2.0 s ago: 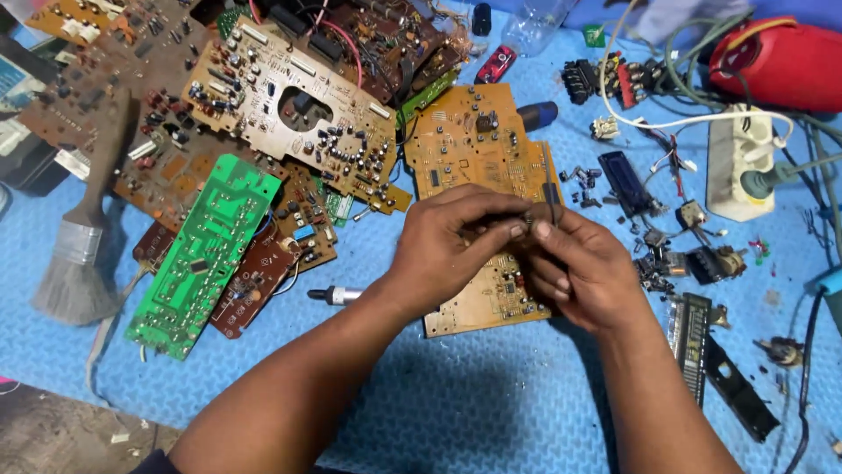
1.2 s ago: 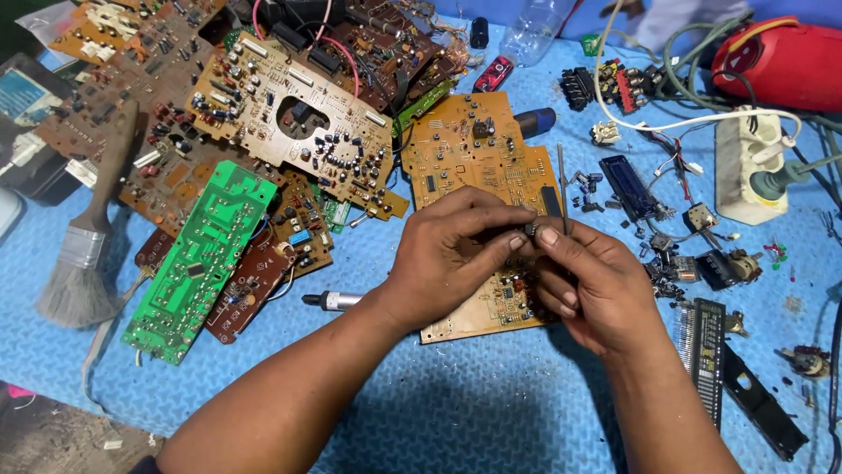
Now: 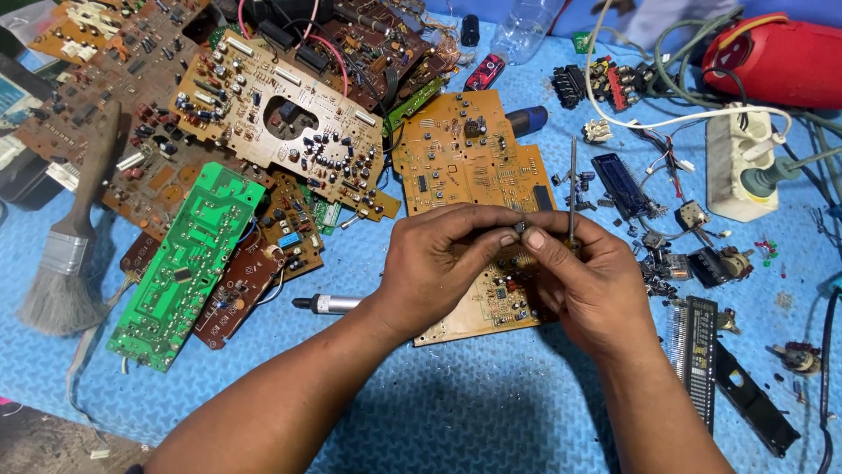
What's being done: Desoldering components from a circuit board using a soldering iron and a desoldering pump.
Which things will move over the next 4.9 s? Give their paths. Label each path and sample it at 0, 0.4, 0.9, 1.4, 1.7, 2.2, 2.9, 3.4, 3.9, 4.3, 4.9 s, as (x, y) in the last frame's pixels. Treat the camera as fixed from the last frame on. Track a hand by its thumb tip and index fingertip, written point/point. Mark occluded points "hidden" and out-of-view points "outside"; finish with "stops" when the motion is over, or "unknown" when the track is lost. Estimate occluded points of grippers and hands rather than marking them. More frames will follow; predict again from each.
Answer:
screwdriver with amber and black handle: (572, 229) (573, 231) (571, 236) (570, 238) (568, 236) (570, 238) (569, 235) (591, 231) (617, 225) (645, 279) (560, 369)
small black IC chip: (520, 229) (520, 229) (521, 233) (520, 232) (519, 230) (521, 233) (521, 232) (496, 218) hidden hidden hidden
left hand: (507, 230)/(519, 210) (505, 228)/(515, 210) (503, 234)/(512, 219) (506, 235)/(511, 221) (505, 236)/(507, 221) (506, 239)/(509, 223) (508, 240)/(511, 224) (489, 225)/(497, 210) (457, 233)/(489, 217) (483, 289)/(506, 293) (495, 300)/(521, 286)
right hand: (531, 237)/(528, 224) (525, 240)/(524, 223) (528, 242)/(524, 229) (528, 242)/(522, 227) (529, 240)/(520, 225) (529, 242)/(521, 226) (531, 239)/(522, 224) (548, 231)/(543, 213) (575, 217)/(572, 199) (635, 294)/(623, 244) (556, 383)/(539, 329)

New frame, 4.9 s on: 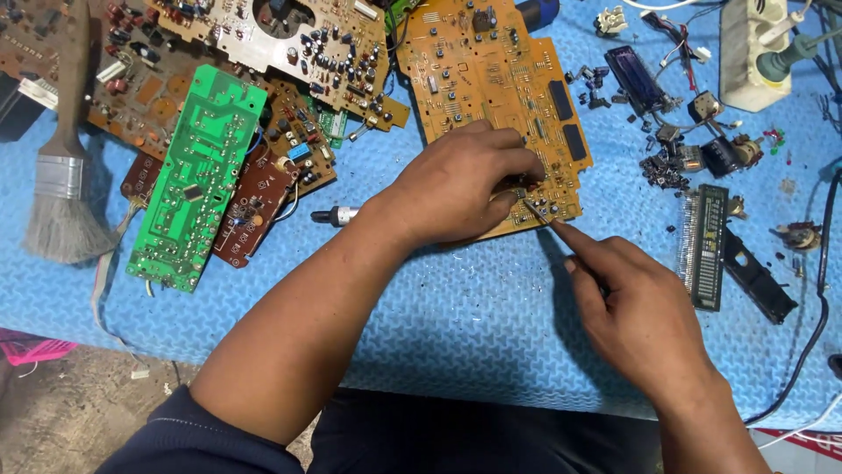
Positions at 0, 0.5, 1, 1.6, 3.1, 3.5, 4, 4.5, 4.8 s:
screwdriver with amber and black handle: (579, 257) (573, 250) (547, 247) (553, 254) (540, 250) (549, 251) (542, 252) stops
left hand: (513, 197)/(539, 181) (514, 185)/(536, 179) (518, 189)/(534, 185) (498, 197)/(511, 203) (508, 193)/(526, 188) (507, 193)/(530, 186) (510, 198)/(527, 191) stops
right hand: (576, 269)/(556, 223) (577, 269)/(552, 219) (557, 273)/(543, 220) (551, 270)/(540, 216) (540, 278)/(540, 220) (544, 268)/(547, 223) (541, 282)/(536, 227) (543, 281)/(533, 220) (527, 278)/(535, 219)

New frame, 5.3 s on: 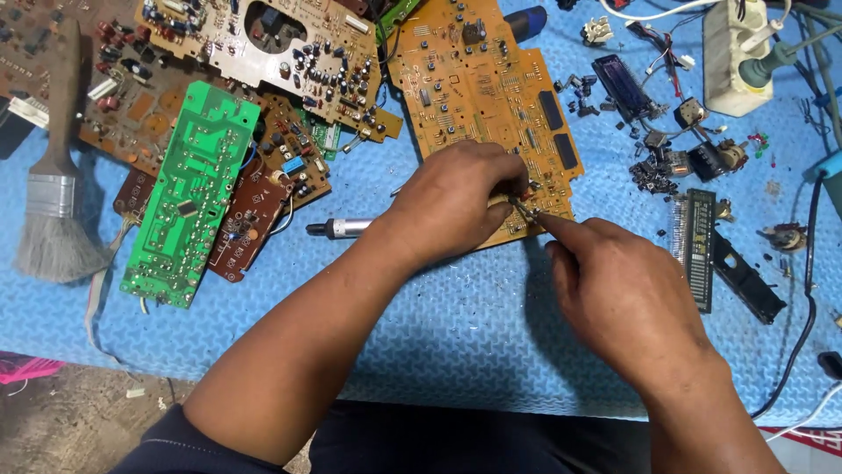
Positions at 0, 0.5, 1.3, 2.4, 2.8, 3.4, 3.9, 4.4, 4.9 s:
screwdriver with amber and black handle: (558, 245) (575, 267) (562, 265) (581, 265) (588, 250) (651, 224) (604, 124) (578, 129) (578, 129)
small black IC chip: hidden hidden hidden hidden hidden hidden hidden (518, 190) (514, 211)
left hand: (503, 207)/(519, 194) (507, 189)/(515, 183) (518, 203)/(515, 194) (520, 193)/(516, 193) (513, 171)/(517, 177) (511, 201)/(523, 197) (517, 197)/(518, 198) (484, 167)/(506, 159) (463, 164)/(486, 149)
right hand: (556, 257)/(539, 217) (545, 271)/(538, 224) (543, 264)/(527, 230) (552, 254)/(531, 227) (557, 262)/(546, 228) (606, 233)/(590, 195) (565, 142)/(559, 123) (529, 203)/(525, 181) (526, 228)/(509, 212)

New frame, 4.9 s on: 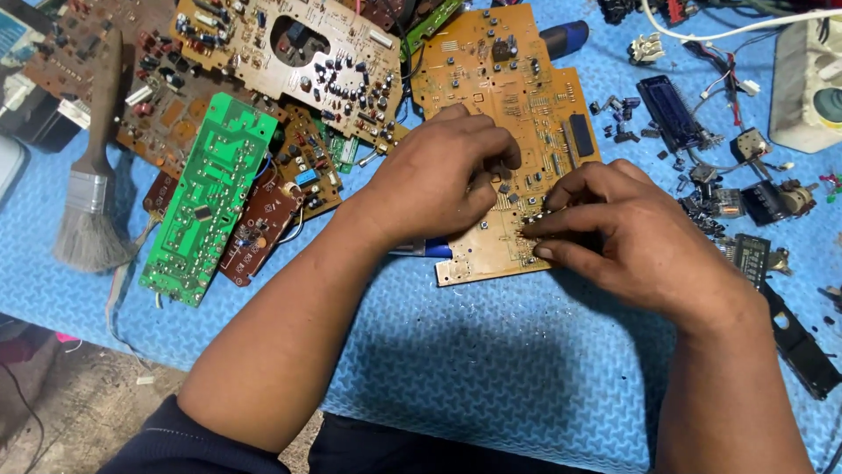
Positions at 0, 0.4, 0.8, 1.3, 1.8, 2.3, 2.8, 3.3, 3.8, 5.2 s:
screwdriver with amber and black handle: (571, 163) (571, 163) (571, 163) (571, 163) (606, 193) (646, 180) (651, 190) (652, 181) (645, 155) (643, 172)
small black IC chip: (531, 237) (546, 243) (562, 170) (555, 144) (553, 141) (550, 147) (560, 166) (566, 160) stops
left hand: (479, 183)/(506, 170) (500, 181)/(520, 173) (559, 178)/(574, 149) (549, 158)/(563, 127) (539, 147)/(564, 119) (539, 151)/(540, 130) (549, 166)/(557, 155) (552, 173)/(562, 151) (552, 169)/(560, 150) (550, 157)/(564, 144)
right hand: (543, 258)/(526, 238) (553, 245)/(546, 239) (570, 180)/(574, 164) (589, 176)/(602, 151) (591, 196)/(588, 155) (634, 172)/(604, 143) (573, 181)/(569, 150) (573, 178)/(576, 157) (568, 182)/(580, 153) (581, 174)/(575, 155)

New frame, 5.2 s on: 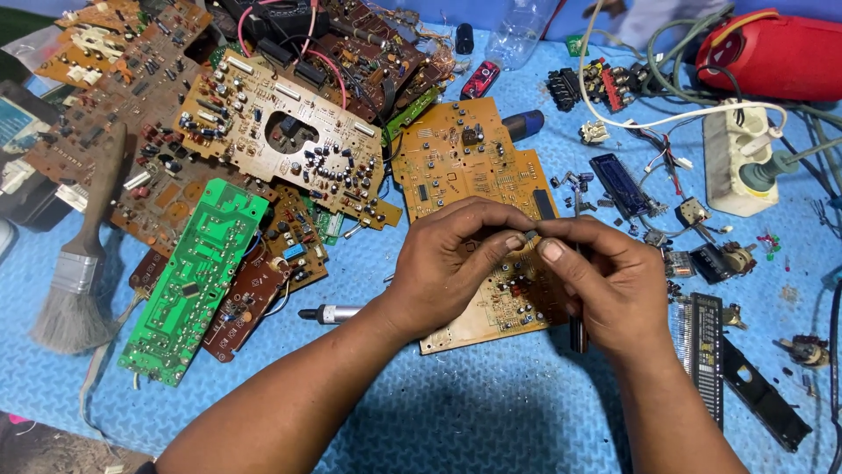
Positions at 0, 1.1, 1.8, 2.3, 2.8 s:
screwdriver with amber and black handle: (578, 283) (577, 284) (624, 254) (658, 233) (642, 235)
small black IC chip: (530, 237) (535, 242) (514, 219) (515, 221) (525, 230)
left hand: (517, 237)/(528, 225) (529, 249)/(534, 232) (510, 232)/(514, 210) (511, 236)/(516, 213) (515, 237)/(531, 217)
right hand: (546, 248)/(540, 230) (544, 251)/(542, 239) (613, 257)/(599, 188) (588, 225)/(570, 209) (565, 235)/(563, 219)

